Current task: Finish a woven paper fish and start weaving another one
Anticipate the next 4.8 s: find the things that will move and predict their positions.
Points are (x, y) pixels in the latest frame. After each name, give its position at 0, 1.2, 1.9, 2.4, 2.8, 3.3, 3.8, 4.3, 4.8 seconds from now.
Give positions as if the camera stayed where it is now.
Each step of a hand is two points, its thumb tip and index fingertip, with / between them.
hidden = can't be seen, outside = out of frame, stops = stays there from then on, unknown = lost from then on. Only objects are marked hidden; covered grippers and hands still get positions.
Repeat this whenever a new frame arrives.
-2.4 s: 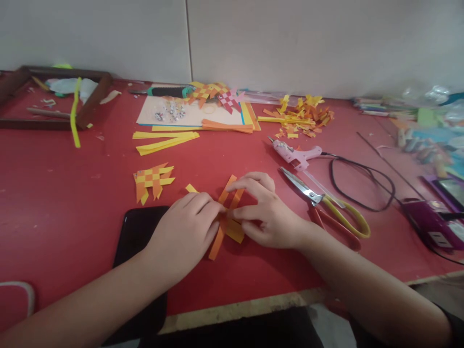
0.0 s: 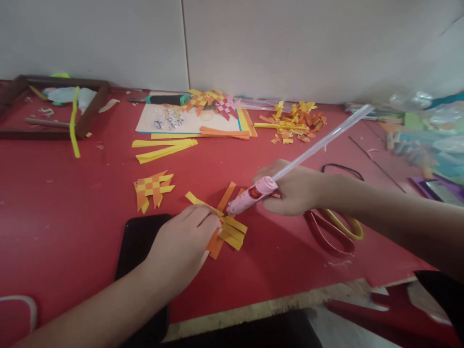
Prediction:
pink hot glue gun: (255, 193) (296, 160) stops
left hand: (208, 229)/(216, 229) (215, 225)/(222, 223) (210, 228)/(223, 215) (206, 228)/(214, 235) (208, 229)/(219, 221) (209, 227)/(220, 218) (216, 224)/(217, 223) (212, 214)/(213, 220) (220, 222)/(221, 221)
right hand: (269, 196)/(267, 206) (312, 157)/(299, 159) (248, 223)/(230, 215) (245, 220)/(225, 211) (246, 220)/(224, 209) (251, 221)/(232, 212) (246, 231)/(227, 217) (242, 232)/(226, 218) (249, 216)/(235, 209)

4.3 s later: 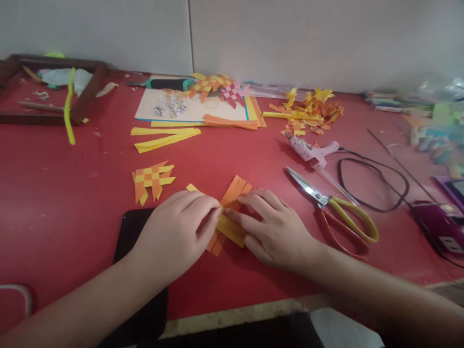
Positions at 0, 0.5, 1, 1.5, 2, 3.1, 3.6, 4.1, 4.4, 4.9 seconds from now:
weave of long yellow and orange paper strips: (224, 217) (229, 216) (228, 219) (228, 221) (227, 220) (226, 219) (228, 219) (230, 220) (232, 220) (236, 216)
left hand: (215, 210)/(215, 216) (222, 218)/(223, 217) (210, 214)/(218, 215) (222, 223)/(215, 226) (218, 208)/(214, 216) (217, 204)/(214, 212) (221, 206)/(218, 205) (217, 226)/(216, 224) (219, 224)/(221, 213) (232, 224)/(226, 201)
right hand: (246, 229)/(229, 214) (255, 213)/(239, 205) (242, 229)/(231, 226) (237, 228)/(230, 227) (236, 234)/(226, 225) (235, 232)/(224, 227) (236, 233)/(226, 228) (239, 228)/(225, 213) (241, 221)/(235, 226) (258, 238)/(238, 227)

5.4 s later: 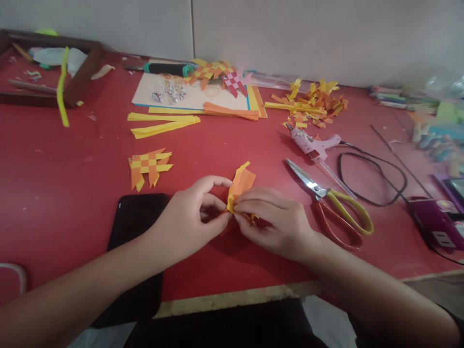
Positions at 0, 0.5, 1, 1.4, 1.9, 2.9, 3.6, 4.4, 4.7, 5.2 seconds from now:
weave of long yellow and orange paper strips: (233, 203) (236, 206) (235, 210) (233, 212) (233, 216) (225, 205) (234, 213) (240, 217) (242, 204) (243, 208)
left hand: (229, 216)/(232, 189) (226, 221)/(236, 192) (230, 223)/(236, 195) (229, 220)/(234, 194) (229, 225)/(239, 202) (213, 194)/(208, 200) (221, 208)/(211, 158) (225, 210)/(233, 209) (228, 210)/(241, 217) (225, 213)/(248, 215)
right hand: (241, 212)/(235, 216) (242, 217)/(239, 223) (247, 216)/(241, 223) (244, 217)/(238, 225) (243, 221)/(239, 227) (238, 214)/(231, 216) (238, 205)/(243, 183) (264, 210)/(261, 227) (281, 217)/(256, 229) (254, 209)/(257, 208)

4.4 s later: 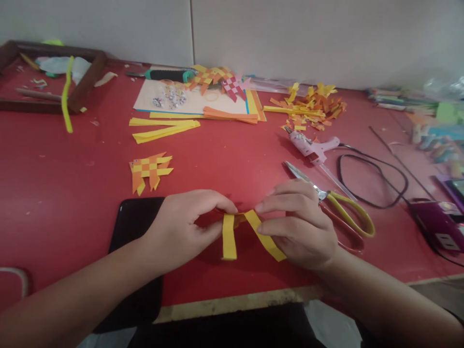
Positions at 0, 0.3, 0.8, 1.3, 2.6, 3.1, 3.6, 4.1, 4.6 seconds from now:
weave of long yellow and orange paper strips: (239, 220) (241, 208) (242, 211) (244, 212) (237, 211) (235, 216) (236, 215) (238, 215) (241, 216)
left hand: (224, 213)/(232, 212) (227, 213)/(240, 220) (224, 217)/(246, 219) (239, 220)/(236, 175) (236, 203)/(228, 175) (237, 209)/(232, 187) (232, 214)/(234, 191) (227, 216)/(236, 195) (234, 216)/(235, 188)
right hand: (263, 213)/(260, 230) (279, 220)/(255, 233) (253, 213)/(256, 211) (254, 212)/(255, 213) (241, 230)/(241, 204) (237, 225)/(240, 214) (244, 217)/(239, 214) (246, 210)/(243, 199) (254, 211)/(258, 177)

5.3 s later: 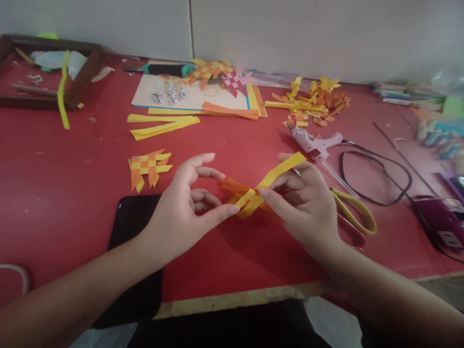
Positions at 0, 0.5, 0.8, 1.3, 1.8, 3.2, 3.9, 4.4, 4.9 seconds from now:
weave of long yellow and orange paper strips: (249, 199) (249, 198) (250, 199) (248, 205) (245, 204) (231, 192) (231, 183) (229, 185) (225, 192)
left hand: (235, 205)/(213, 160) (229, 209)/(219, 168) (228, 206)/(220, 185) (243, 221)/(218, 173) (242, 218)/(237, 197) (220, 193)/(215, 173) (215, 178)/(212, 174) (219, 179)/(212, 170) (221, 188)/(212, 175)
right hand: (260, 188)/(275, 161) (261, 190)/(274, 165) (262, 193)/(275, 161) (260, 198)/(271, 170) (261, 198)/(268, 169) (259, 184)/(255, 169) (268, 171)/(271, 158) (269, 171)/(270, 161) (263, 185)/(266, 171)

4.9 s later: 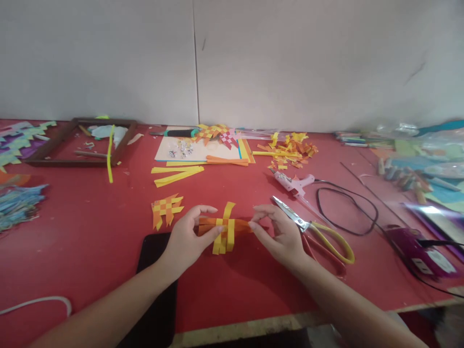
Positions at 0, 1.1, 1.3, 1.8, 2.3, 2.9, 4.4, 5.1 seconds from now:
weave of long yellow and orange paper strips: (225, 228) (228, 232) (228, 232) (228, 236) (229, 238) (231, 245) (235, 239) (237, 239)
left hand: (222, 225)/(215, 214) (224, 225)/(219, 218) (223, 225)/(218, 219) (223, 228)/(219, 223) (224, 231)/(221, 226) (230, 239)/(227, 230) (228, 234)/(227, 229) (225, 236)/(224, 231)
right hand: (253, 222)/(255, 211) (245, 238)/(247, 214) (246, 230)/(245, 214) (255, 231)/(243, 227) (248, 242)/(237, 240) (241, 245)/(235, 245) (243, 237)/(244, 241) (247, 239)/(247, 240)

